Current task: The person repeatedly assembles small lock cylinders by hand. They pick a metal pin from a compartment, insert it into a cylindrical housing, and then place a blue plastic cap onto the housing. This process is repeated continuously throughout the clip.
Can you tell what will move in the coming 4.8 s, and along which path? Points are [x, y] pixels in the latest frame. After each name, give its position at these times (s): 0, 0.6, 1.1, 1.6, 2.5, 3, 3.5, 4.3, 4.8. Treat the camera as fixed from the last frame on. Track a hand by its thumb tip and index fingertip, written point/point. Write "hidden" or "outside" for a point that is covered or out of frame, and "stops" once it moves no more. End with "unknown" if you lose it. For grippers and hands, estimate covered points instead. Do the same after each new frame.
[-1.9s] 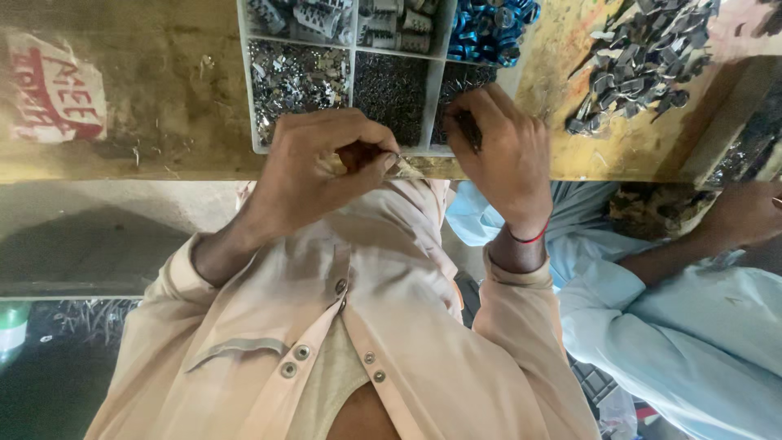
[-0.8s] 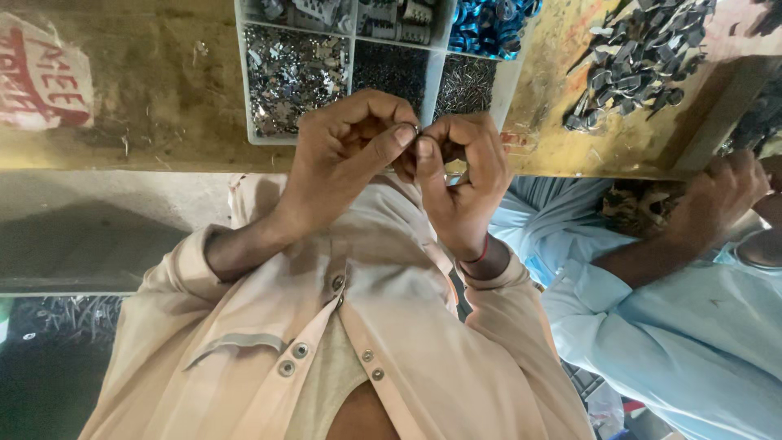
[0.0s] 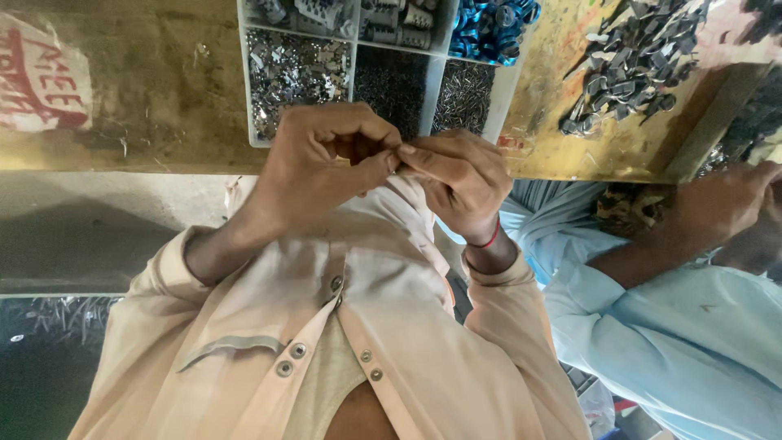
blue cap: hidden hidden hidden hidden [511, 23] [435, 138] [407, 170] [405, 141] [409, 140]
left hand: [391, 159]/[394, 151] [387, 146]/[390, 142] [391, 148]/[388, 147] [395, 142]/[380, 141] [389, 146]/[398, 139] [397, 156]/[402, 144] [413, 182]/[423, 135] [403, 154]/[410, 119] [398, 149]/[411, 121]
right hand: [399, 164]/[414, 150] [442, 1]/outside [410, 142]/[414, 112] [428, 141]/[414, 120] [511, 25]/[527, 24] [454, 145]/[452, 116] [414, 162]/[420, 107] [619, 25]/outside [590, 78]/[597, 47]

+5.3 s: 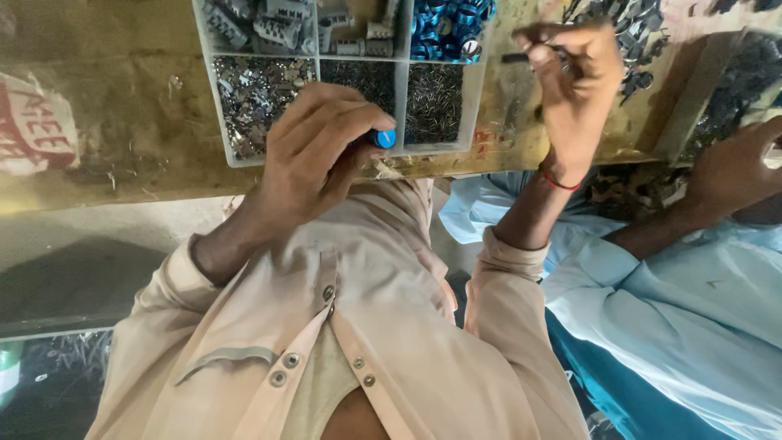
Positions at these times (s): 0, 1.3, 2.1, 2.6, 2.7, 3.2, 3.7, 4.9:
blue cap: [385, 138] [519, 35] stops
black-headed keys: [544, 51] [509, 49] stops
left hand: [378, 142]/[382, 117] [282, 152]/[287, 131] [364, 154]/[371, 133] [371, 163]/[381, 132] [374, 156]/[375, 121] [365, 157]/[369, 151] [374, 169]/[374, 154] [376, 155]/[384, 143]
right hand: [527, 52]/[537, 48] [384, 135]/[382, 119] [405, 140]/[402, 134] [399, 148]/[412, 140] [398, 148]/[414, 143] [430, 125]/[434, 118] [457, 113]/[458, 106] [401, 162]/[407, 154]

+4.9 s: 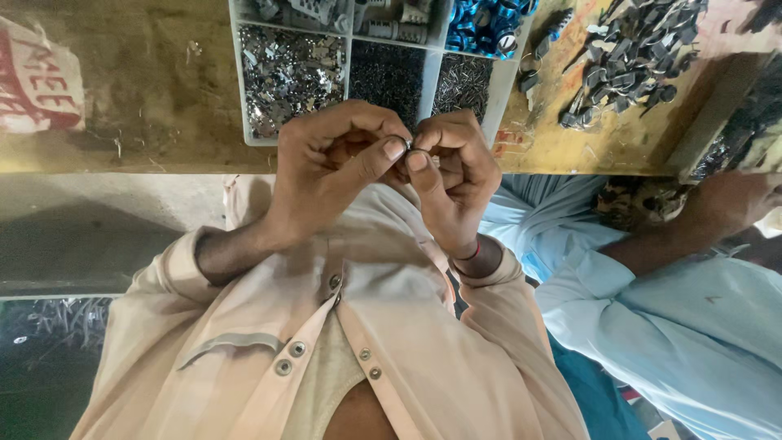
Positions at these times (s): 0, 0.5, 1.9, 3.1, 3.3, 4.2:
grey lock cylinder: hidden hidden hidden [403, 142] [399, 130] [408, 125]
left hand: [392, 145]/[401, 133] [394, 144]/[401, 133] [380, 143]/[385, 138] [384, 140]/[367, 146] [387, 139]/[380, 128] [395, 145]/[397, 144]
right hand: [416, 154]/[422, 146] [416, 152]/[427, 144] outside [409, 153]/[406, 132] [407, 143]/[407, 118] [477, 104]/[481, 85]

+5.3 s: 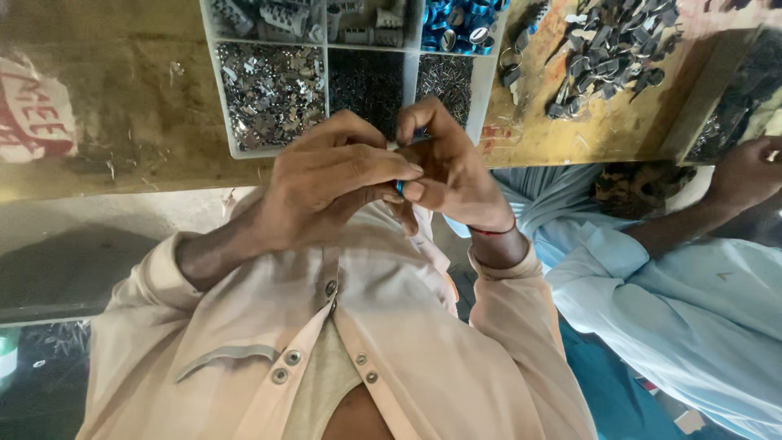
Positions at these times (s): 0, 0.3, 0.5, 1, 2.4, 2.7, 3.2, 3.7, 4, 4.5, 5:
blue cap: [401, 187] [395, 156] [398, 151] [391, 148] hidden hidden hidden hidden hidden hidden hidden
black-headed keys: [510, 75] [521, 80] [549, 73] [422, 124] hidden hidden hidden hidden hidden hidden hidden
small metal shutter plate: hidden hidden hidden hidden hidden hidden [362, 122] [393, 132] [394, 139] [380, 142] [380, 140]
left hand: [397, 196]/[411, 163] [389, 169]/[391, 135] [397, 160]/[400, 129] [384, 158]/[379, 130] [301, 140]/[298, 124] [325, 117]/[330, 104] [360, 126]/[360, 106] [379, 133]/[385, 113] [384, 139]/[391, 120] [372, 142]/[373, 129] [371, 145]/[371, 135]
right hand: [407, 181]/[412, 136] [519, 77]/[538, 61] [541, 87]/[568, 58] [407, 154]/[454, 139] [366, 121]/[375, 105] [383, 102]/[390, 88] [394, 118]/[393, 108] [410, 130]/[409, 125] [405, 136]/[406, 124] [400, 133]/[404, 118] [446, 98]/[453, 90]

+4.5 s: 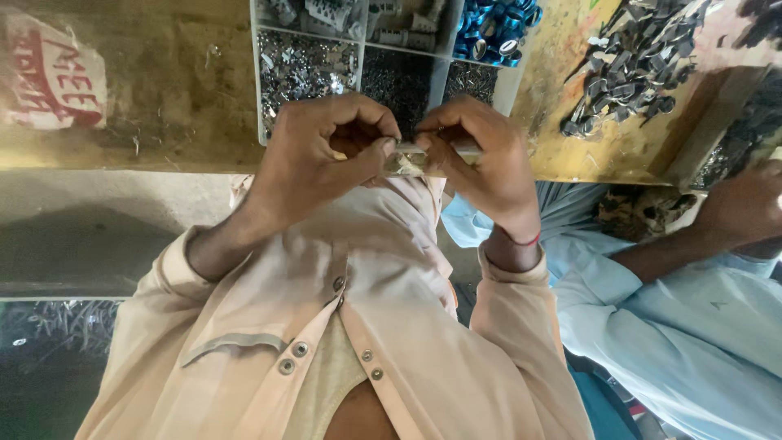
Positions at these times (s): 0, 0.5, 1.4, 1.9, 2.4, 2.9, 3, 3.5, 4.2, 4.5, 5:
grey lock cylinder: hidden hidden hidden hidden hidden hidden hidden [414, 36] [420, 137] [413, 140] [414, 145]
left hand: [389, 143]/[391, 131] [388, 147]/[388, 137] [402, 146]/[409, 143] [401, 152]/[402, 139] [396, 159]/[398, 154] [383, 133]/[390, 127] [388, 134]/[393, 125] [387, 146]/[392, 138] [400, 145]/[388, 145] [394, 141]/[380, 141] [391, 145]/[385, 137]
right hand: [416, 138]/[422, 123] [463, 108]/[470, 101] [422, 156]/[432, 151] [417, 151]/[426, 135] [412, 157]/[414, 148] [385, 24]/[385, 12] [410, 30]/[418, 14] [421, 56]/[438, 41] [435, 134]/[425, 117] [429, 139]/[419, 125] [413, 152]/[424, 132]

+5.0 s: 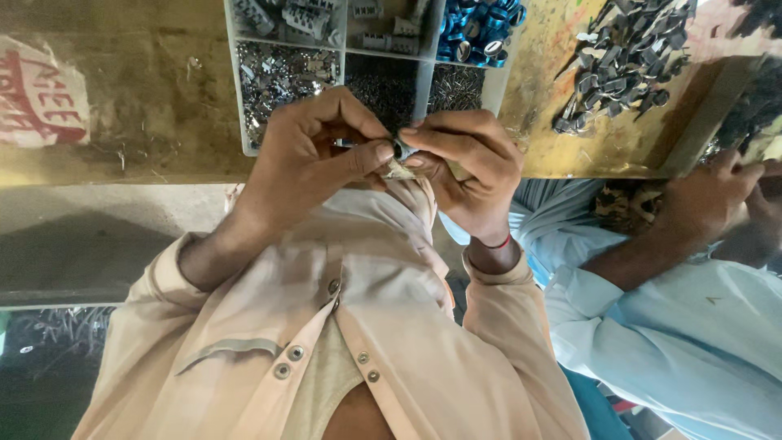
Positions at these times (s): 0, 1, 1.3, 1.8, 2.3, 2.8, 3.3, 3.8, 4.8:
blue cap: hidden hidden hidden [457, 148] [422, 166] [414, 147] [409, 158] [404, 172] [413, 164]
left hand: [381, 147]/[376, 139] [391, 163]/[395, 137] [394, 175]/[402, 163] [392, 186]/[397, 173] [392, 183]/[397, 169] [398, 172]/[380, 171] [396, 178]/[404, 153] [397, 171]/[403, 149] [401, 170]/[414, 140]
right hand: [404, 153]/[414, 134] [403, 158]/[424, 143] [505, 45]/[518, 49] [465, 143]/[474, 117] [435, 163]/[425, 147] [428, 152]/[442, 138] [405, 175]/[424, 148] [578, 71]/[585, 44] [446, 163]/[459, 141]

